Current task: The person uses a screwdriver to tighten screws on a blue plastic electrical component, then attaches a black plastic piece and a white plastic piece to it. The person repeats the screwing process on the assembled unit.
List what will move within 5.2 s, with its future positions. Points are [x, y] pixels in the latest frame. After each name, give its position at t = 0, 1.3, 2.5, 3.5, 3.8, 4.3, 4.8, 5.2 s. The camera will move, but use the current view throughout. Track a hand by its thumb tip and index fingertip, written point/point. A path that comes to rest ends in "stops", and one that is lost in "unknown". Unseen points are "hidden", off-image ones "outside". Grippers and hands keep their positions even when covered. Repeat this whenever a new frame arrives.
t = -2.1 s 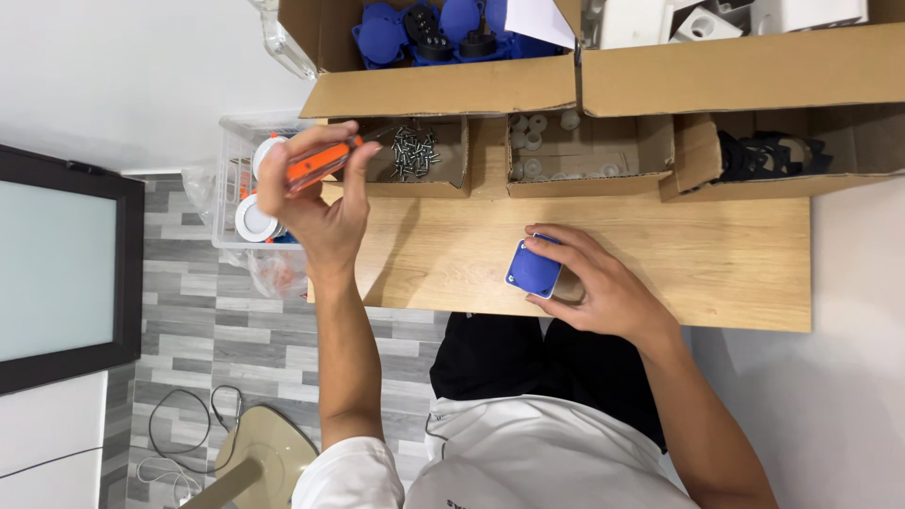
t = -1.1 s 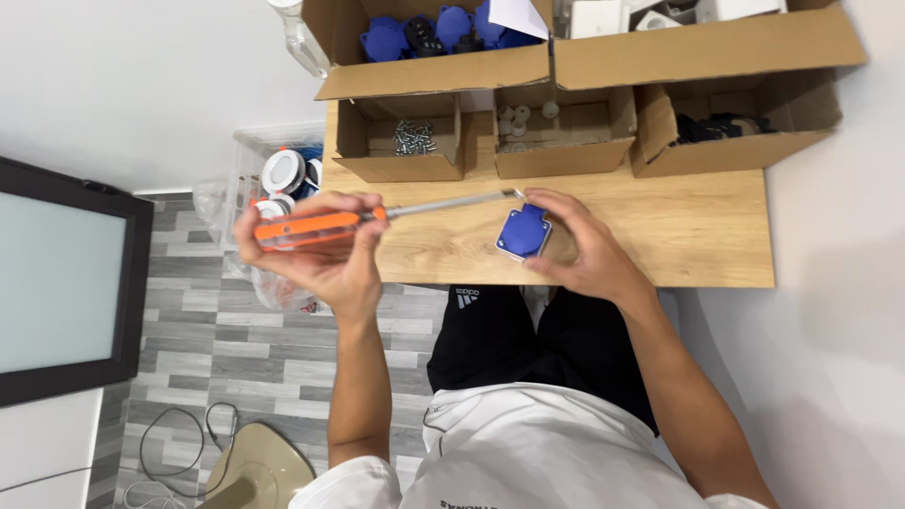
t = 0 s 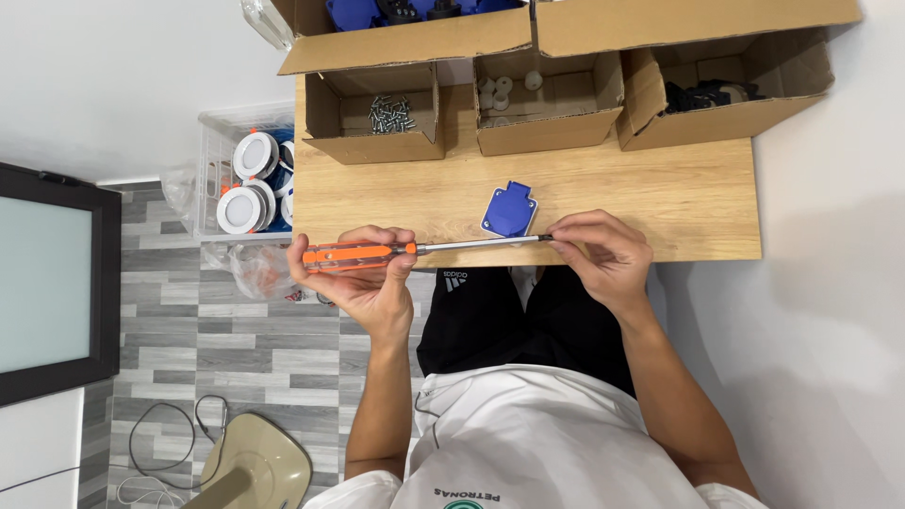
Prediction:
orange-handled screwdriver: [410, 250] [354, 263] [448, 214] [461, 180] [478, 201] [472, 180] [489, 211] [477, 187]
blue socket with white housing: [509, 211] [508, 215] [523, 218] stops
small metal screw: [552, 238] [515, 221] [509, 228] hidden hidden hidden hidden hidden
left hand: [411, 249]/[297, 237] [363, 270]/[190, 282] [478, 233]/[393, 156] [395, 178]/[453, 208] [503, 249]/[492, 158] [429, 182]/[470, 211] [503, 180]/[449, 180] [443, 182]/[482, 211]
right hand: [549, 240]/[554, 234] [514, 251]/[491, 203] [508, 246]/[511, 189] stops

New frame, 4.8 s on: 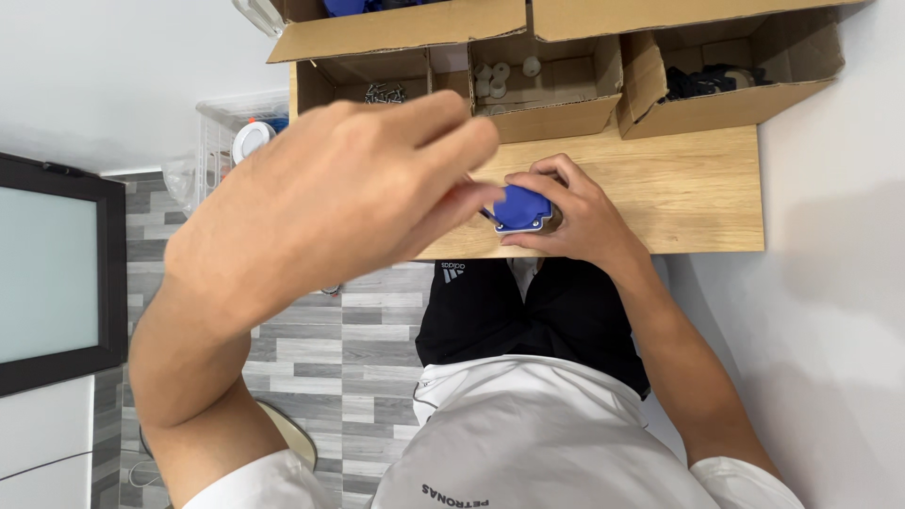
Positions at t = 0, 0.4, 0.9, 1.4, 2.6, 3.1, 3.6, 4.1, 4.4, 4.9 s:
orange-handled screwdriver: [478, 208] [465, 184] [471, 186] [460, 179] hidden [465, 172] [463, 175] [465, 183] [467, 188] [455, 185]
left hand: [492, 176]/[437, 176] [431, 178]/[470, 208] [526, 176]/[443, 157] [407, 183]/[453, 213] [522, 182]/[440, 177] [413, 190]/[486, 201] [434, 179]/[457, 206] [522, 176]/[439, 159] [431, 182]/[482, 214] [473, 190]/[518, 143]

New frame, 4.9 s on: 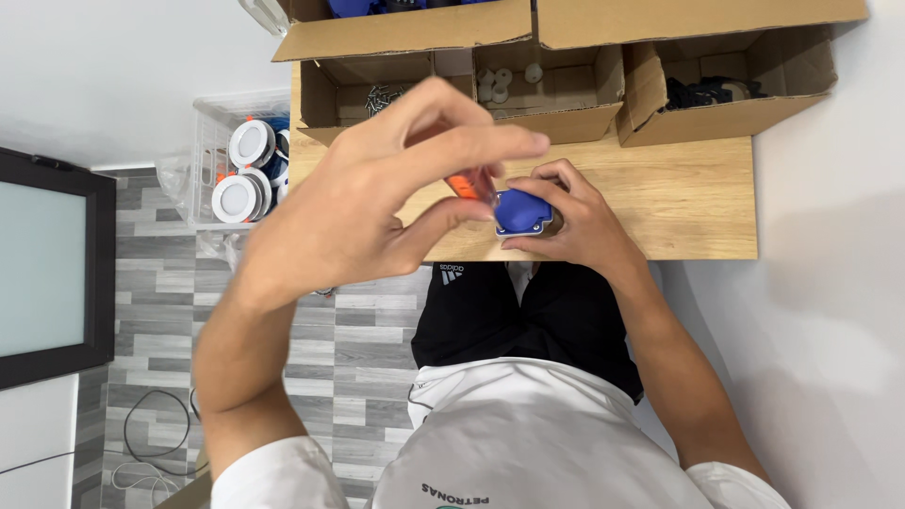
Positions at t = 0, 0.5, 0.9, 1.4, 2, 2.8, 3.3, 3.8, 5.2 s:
orange-handled screwdriver: [471, 187] [465, 188] [493, 207] [475, 207] [437, 198] [416, 156] [496, 164] [502, 150] [502, 150]
left hand: [489, 192]/[536, 148] [508, 193]/[465, 110] [509, 206]/[498, 144] [494, 203]/[496, 151] [463, 228]/[432, 149] [402, 175]/[333, 163] [491, 188]/[446, 175] [485, 182]/[471, 174] [516, 240]/[500, 187]
right hand: [502, 248]/[512, 184] [503, 251]/[511, 184] [504, 248]/[512, 186] [505, 251]/[513, 187] [501, 240]/[513, 191] [508, 240]/[523, 190] [523, 230]/[548, 181] [526, 219]/[541, 193] [528, 244]/[535, 163]

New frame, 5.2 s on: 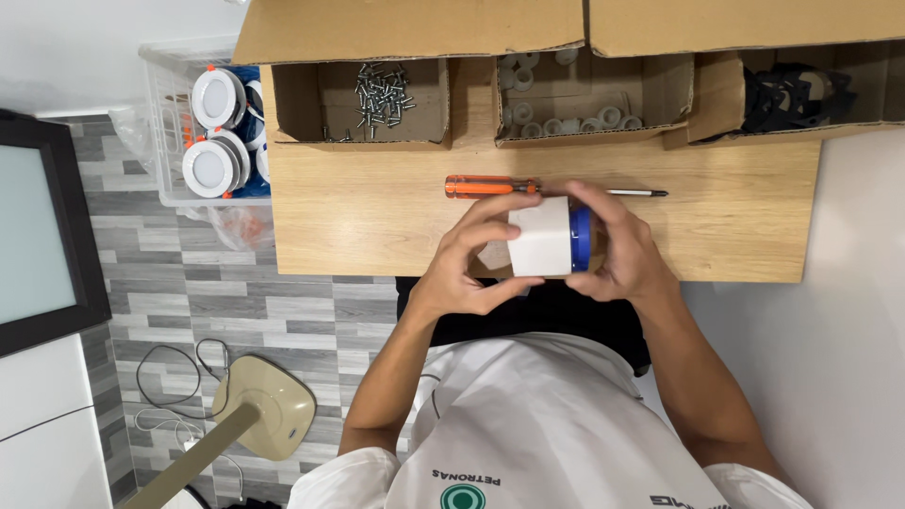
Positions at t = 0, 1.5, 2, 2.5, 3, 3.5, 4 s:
left hand: [540, 281]/[524, 230] [535, 272]/[525, 228] [533, 278]/[513, 193] [547, 289]/[518, 193] [530, 273]/[515, 220] [532, 272]/[519, 208] [538, 295]/[515, 223]
right hand: [553, 286]/[562, 181] [553, 283]/[554, 188] [532, 274]/[559, 219] [536, 269]/[566, 199] [540, 280]/[560, 197] [538, 287]/[563, 203] [550, 283]/[571, 204]

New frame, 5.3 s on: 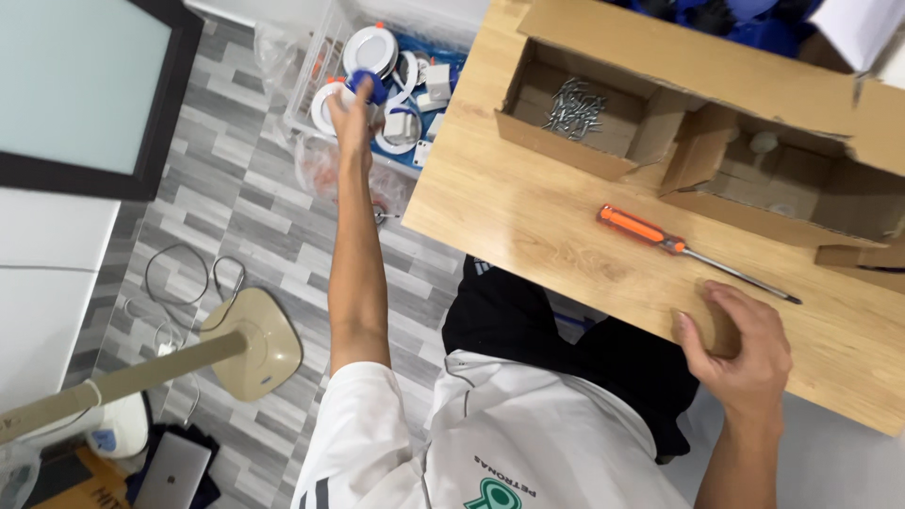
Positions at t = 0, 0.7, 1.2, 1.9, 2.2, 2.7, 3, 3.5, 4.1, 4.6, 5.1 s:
blue socket with black terminal block: hidden hidden hidden hidden [809, 123] [699, 304] [681, 315] [709, 322] [679, 314] [695, 308] [700, 305]
black plastic gasket frame: hidden hidden hidden hidden hidden hidden hidden hidden outside [726, 320] [700, 308]
left hand: [367, 79]/[341, 84] outside outside unknown
right hand: [682, 310]/[717, 296] [690, 312]/[722, 297] [703, 313]/[724, 305] [712, 318]/[734, 310] [853, 316]/[881, 307] outside outside outside outside [744, 330]/[777, 313] [716, 324]/[720, 310]

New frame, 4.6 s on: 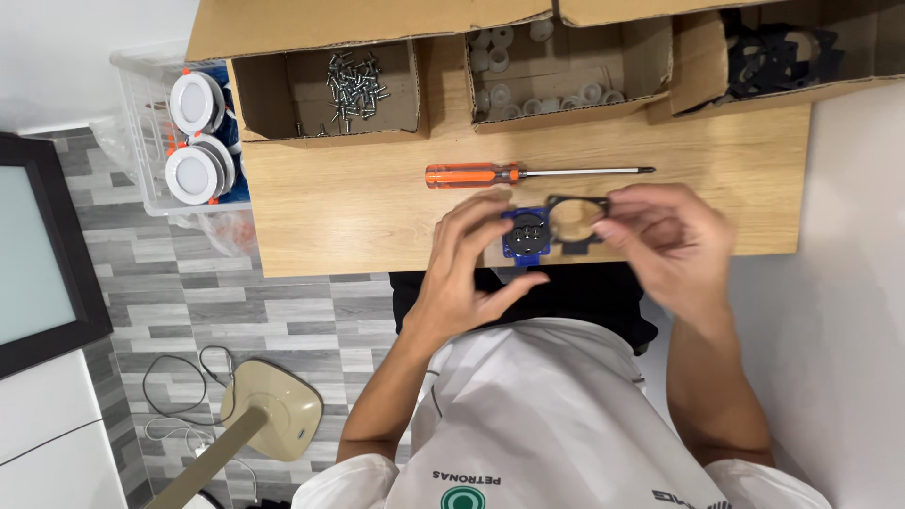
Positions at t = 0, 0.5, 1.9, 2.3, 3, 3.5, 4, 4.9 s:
black plastic gasket frame: [577, 223] [531, 233] [531, 225] [529, 229] [527, 236] [523, 234] stops
left hand: [545, 277]/[514, 222] [514, 243]/[522, 250] [522, 239]/[526, 232] [514, 245]/[521, 245] [528, 262]/[513, 254] [533, 258]/[498, 246] [536, 252]/[502, 235] [529, 249]/[492, 221]
right hand: [596, 226]/[617, 195] [559, 238]/[553, 224] [547, 233]/[540, 227] [550, 237]/[541, 238] [555, 247]/[536, 246] [552, 218]/[540, 204] [541, 209]/[536, 208] [539, 204]/[533, 204]

